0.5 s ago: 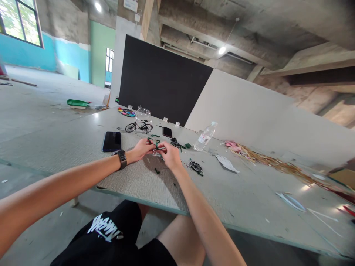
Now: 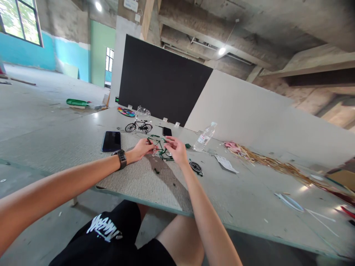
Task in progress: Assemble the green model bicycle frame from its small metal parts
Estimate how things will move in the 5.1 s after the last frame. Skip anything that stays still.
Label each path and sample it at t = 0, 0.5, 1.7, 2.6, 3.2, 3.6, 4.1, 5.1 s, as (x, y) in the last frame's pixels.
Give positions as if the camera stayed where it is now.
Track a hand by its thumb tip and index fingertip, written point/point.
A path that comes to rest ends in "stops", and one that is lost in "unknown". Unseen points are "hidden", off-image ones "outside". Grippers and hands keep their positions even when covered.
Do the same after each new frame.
right hand: (164, 145)/(164, 139) (164, 147)/(163, 141) (161, 150)/(162, 146) (162, 149)/(163, 146) (161, 149)/(161, 147) (157, 152)/(158, 150) stops

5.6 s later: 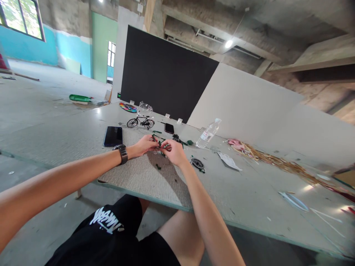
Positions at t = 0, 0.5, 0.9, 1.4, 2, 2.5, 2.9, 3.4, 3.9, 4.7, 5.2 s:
left hand: (161, 146)/(159, 143) (161, 147)/(159, 144) (161, 147)/(158, 144) (161, 149)/(160, 147) (161, 149)/(160, 148) stops

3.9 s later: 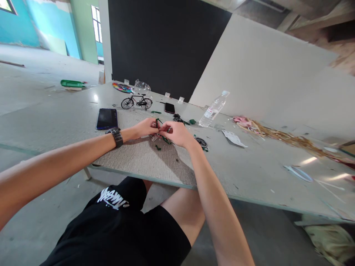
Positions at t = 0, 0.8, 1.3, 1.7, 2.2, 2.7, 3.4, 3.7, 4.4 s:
green model rear wheel and fender assembly: (167, 140) (167, 140) (167, 140) (167, 140) (172, 135) (173, 134) (172, 135) (173, 134) (168, 134)
left hand: (159, 132)/(160, 131) (162, 132)/(160, 131) (162, 130)/(159, 131) (162, 129)/(159, 128) (160, 126)/(158, 122) stops
right hand: (160, 133)/(161, 133) (164, 129)/(164, 128) (164, 128)/(165, 126) (165, 126)/(168, 126) (174, 133)/(173, 130) (176, 131)/(174, 131) (172, 136)/(170, 133) (173, 126)/(171, 123) (163, 129)/(163, 122)

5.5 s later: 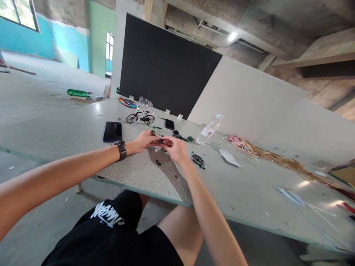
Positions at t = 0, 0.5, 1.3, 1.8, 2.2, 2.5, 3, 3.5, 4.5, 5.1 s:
green model bicycle frame: (159, 138) (158, 137) (156, 135) (155, 132) (156, 132) (156, 133) (158, 133) (157, 134) (158, 136) (158, 136)
left hand: (162, 138)/(159, 139) (162, 139)/(158, 139) (159, 133)/(155, 134) (154, 129)/(151, 131) (154, 130)/(151, 131) (155, 130)/(152, 131) (158, 132)/(155, 133) stops
right hand: (160, 146)/(160, 139) (160, 146)/(158, 140) (160, 146)/(161, 143) (157, 147)/(162, 148) (157, 151)/(160, 148) (158, 149)/(160, 150) (165, 140)/(165, 139) (158, 154)/(164, 150) (160, 152)/(161, 145) (161, 151)/(162, 144)

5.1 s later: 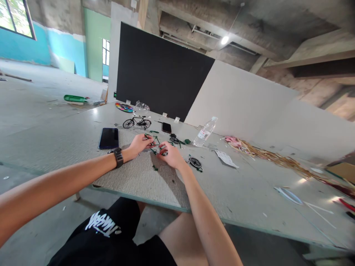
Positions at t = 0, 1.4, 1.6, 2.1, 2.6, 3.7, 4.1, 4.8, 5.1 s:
green model bicycle frame: (155, 141) (157, 142) (157, 143) (156, 142) (156, 131) (151, 136) stops
green model rear wheel and fender assembly: (163, 152) (161, 153) (176, 156) stops
left hand: (156, 140)/(153, 140) (161, 142)/(159, 142) (161, 140)/(158, 143) (163, 144)/(161, 143) (158, 129)/(155, 130) (153, 134)/(150, 137) (153, 134)/(149, 136) stops
right hand: (158, 156)/(159, 148) (156, 147)/(159, 140) (157, 147)/(160, 141) (159, 142)/(160, 142) (161, 128)/(159, 129) (154, 139)/(153, 138) stops

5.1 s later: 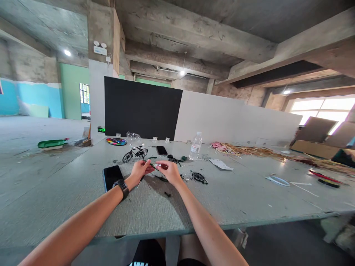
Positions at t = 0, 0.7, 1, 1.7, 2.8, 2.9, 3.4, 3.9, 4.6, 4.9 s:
right hand: (156, 166)/(155, 163) (155, 167)/(154, 164) (154, 169)/(153, 166) (154, 172)/(152, 168) (153, 171)/(154, 172) (153, 171)/(154, 172) (154, 169)/(156, 170) (155, 168)/(157, 168) (153, 167)/(155, 168) (152, 169)/(154, 170)

